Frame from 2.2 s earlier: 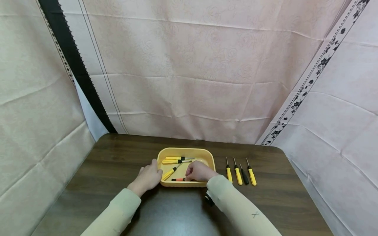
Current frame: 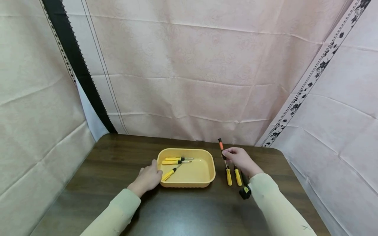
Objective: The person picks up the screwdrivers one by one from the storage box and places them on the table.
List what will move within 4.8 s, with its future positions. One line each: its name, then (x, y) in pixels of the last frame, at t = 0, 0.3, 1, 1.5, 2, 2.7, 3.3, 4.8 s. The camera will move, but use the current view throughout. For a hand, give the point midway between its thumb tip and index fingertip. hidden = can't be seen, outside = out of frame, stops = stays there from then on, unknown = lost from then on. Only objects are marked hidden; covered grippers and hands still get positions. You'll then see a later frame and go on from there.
orange and black screwdriver: (224, 154) (238, 158) (260, 172) (257, 173) stops
right hand: (222, 153) (236, 157) (257, 172) (256, 174) (254, 176) (254, 175) (255, 175) (245, 153)

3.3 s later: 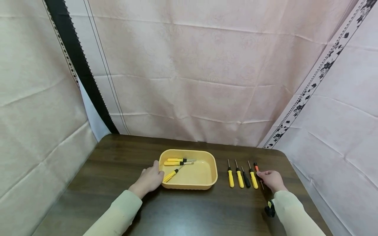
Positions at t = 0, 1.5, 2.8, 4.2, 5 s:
yellow-handled screwdriver: (174, 173) (174, 173) (174, 173) (176, 175) (183, 173)
right hand: (257, 177) (248, 155) (182, 164) (174, 175) (182, 175)

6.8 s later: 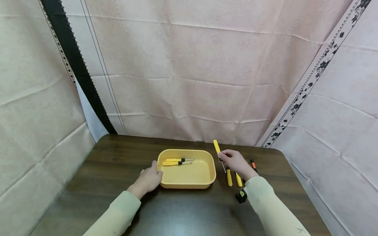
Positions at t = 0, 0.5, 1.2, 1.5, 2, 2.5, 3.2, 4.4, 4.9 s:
yellow-handled screwdriver: (220, 155) (238, 159) (260, 164) (265, 169) (264, 173) stops
right hand: (217, 155) (236, 158) (257, 163) (264, 170) (262, 174) (260, 174) (260, 174) (262, 172) (261, 175)

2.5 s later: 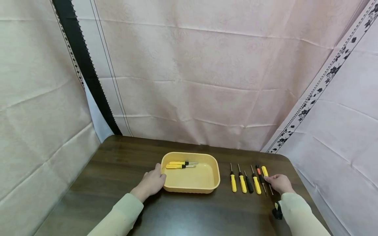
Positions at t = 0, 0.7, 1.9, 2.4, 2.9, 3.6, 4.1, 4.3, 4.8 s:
right hand: (265, 180) (266, 180) (268, 178) (266, 182) (267, 176) (238, 157) (217, 154) (209, 157) (195, 162)

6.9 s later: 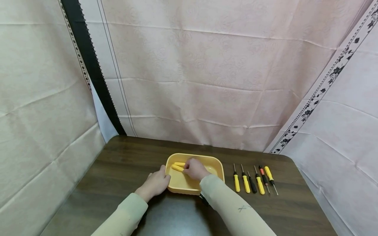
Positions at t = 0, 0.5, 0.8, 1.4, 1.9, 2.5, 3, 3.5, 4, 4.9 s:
yellow-handled screwdriver: (184, 170) (192, 174) (191, 174) (191, 174) (189, 174) (189, 174) (190, 174) (211, 159) (233, 162) (271, 172)
right hand: (182, 171) (191, 176) (190, 176) (190, 176) (190, 176) (189, 176) (189, 177) (209, 160) (231, 162) (269, 171)

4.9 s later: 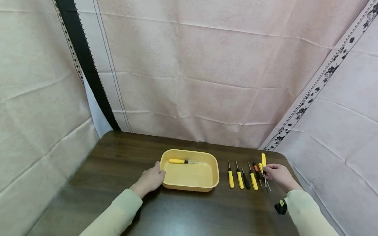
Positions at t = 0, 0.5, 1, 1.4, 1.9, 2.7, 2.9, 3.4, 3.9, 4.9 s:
yellow-handled screwdriver: (265, 168) (273, 176) (272, 179) (273, 179) (272, 177) hidden hidden hidden (273, 178) (273, 178)
right hand: (263, 168) (272, 177) (272, 180) (273, 180) (273, 178) (265, 164) (259, 161) (245, 158) (232, 154) (209, 155)

